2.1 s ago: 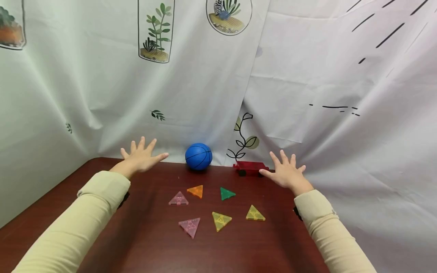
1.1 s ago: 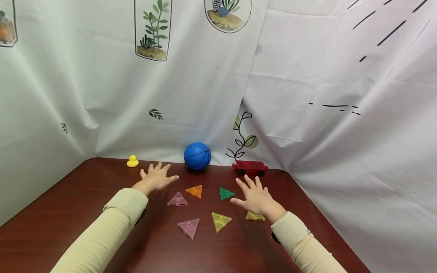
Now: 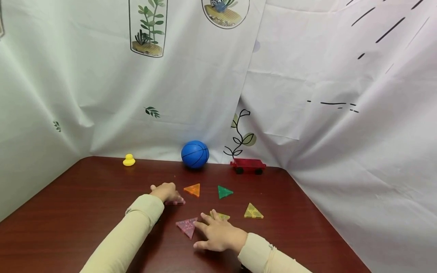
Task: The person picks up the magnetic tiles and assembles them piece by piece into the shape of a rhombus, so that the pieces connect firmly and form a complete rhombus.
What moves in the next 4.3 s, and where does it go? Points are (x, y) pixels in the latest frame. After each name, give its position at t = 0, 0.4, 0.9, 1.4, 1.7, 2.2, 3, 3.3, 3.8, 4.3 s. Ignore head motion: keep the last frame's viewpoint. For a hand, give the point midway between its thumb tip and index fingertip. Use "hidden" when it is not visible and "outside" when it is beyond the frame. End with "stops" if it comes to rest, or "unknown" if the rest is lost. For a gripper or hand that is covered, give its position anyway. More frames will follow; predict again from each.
pink triangular magnetic tile: (177, 201) (177, 200) (178, 199) (178, 199) (177, 199) (184, 205) (187, 212) stops
left hand: (175, 203) (176, 204) (177, 203) (171, 197) (170, 199) (179, 204) (185, 211) (186, 201) (185, 191) (190, 195)
right hand: (189, 239) (185, 245) stops

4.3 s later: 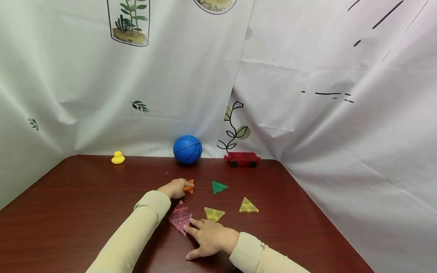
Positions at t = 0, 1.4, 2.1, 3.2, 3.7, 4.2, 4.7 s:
orange triangular magnetic tile: (189, 187) hidden hidden (162, 218) (171, 230) (175, 231) (178, 230)
left hand: (183, 193) (182, 197) (168, 185) (160, 211) (167, 223) (171, 225) (174, 227)

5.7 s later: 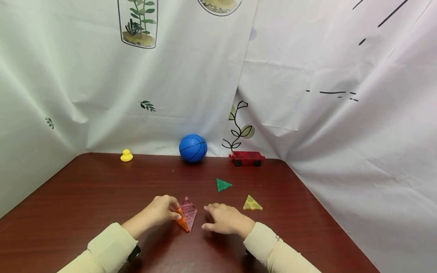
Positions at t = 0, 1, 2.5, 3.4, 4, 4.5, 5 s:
orange triangular magnetic tile: (182, 220) (181, 218) (185, 212) (185, 208) stops
yellow triangular magnetic tile: hidden (215, 211) (217, 210) (221, 216) (224, 218) stops
left hand: (175, 219) (172, 217) (176, 208) (198, 209) (214, 217) (218, 221) (219, 222)
right hand: (199, 221) (207, 215) (216, 209) (224, 224) (227, 228) (236, 207) (241, 210)

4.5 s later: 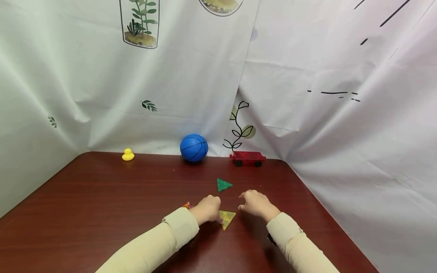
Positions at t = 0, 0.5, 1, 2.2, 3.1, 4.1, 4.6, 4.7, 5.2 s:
yellow triangular magnetic tile: (251, 203) (248, 203) (246, 203) (232, 221) stops
right hand: (236, 207) (242, 210) (243, 208) (233, 221) (234, 221) (231, 201) (226, 195) stops

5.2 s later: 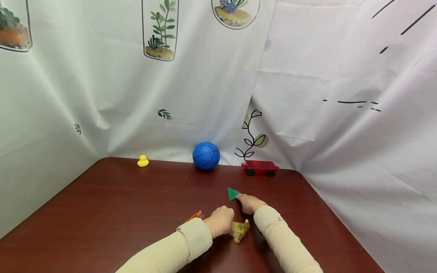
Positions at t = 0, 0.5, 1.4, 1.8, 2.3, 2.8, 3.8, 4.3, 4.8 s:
green triangular magnetic tile: (233, 193) (243, 203) (247, 209) (247, 206) (252, 203) (241, 211) (239, 215) stops
right hand: (235, 205) (248, 213) (244, 218) (245, 215) (253, 208) (239, 216) (245, 221) (243, 228) (242, 226)

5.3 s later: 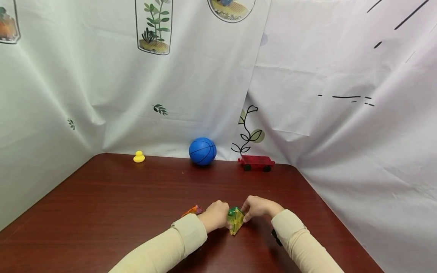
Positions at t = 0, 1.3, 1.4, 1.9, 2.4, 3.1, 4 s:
pink triangular magnetic tile: (199, 210) (199, 210) (200, 211) (200, 211) (204, 211) (213, 211) hidden
pink triangular magnetic tile: hidden (200, 221) (200, 221) (201, 221) (206, 221) (215, 221) hidden
orange triangular magnetic tile: (191, 211) (191, 211) (190, 219) (192, 218) (198, 218) (208, 218) (208, 218)
yellow triangular magnetic tile: (231, 223) (229, 223) (229, 223) (229, 222) (224, 221) (220, 223) hidden
yellow triangular magnetic tile: (238, 221) (238, 221) (238, 221) (238, 221) (231, 220) (225, 219) (222, 217)
green triangular magnetic tile: (233, 211) (231, 211) (231, 211) (231, 211) (227, 210) (223, 209) (223, 206)
left hand: (226, 227) (180, 213) (181, 218) (186, 222) (191, 223) (199, 223) (199, 224)
right hand: (239, 221) (240, 220) (240, 220) (238, 222) (233, 222) (229, 221) (226, 213)

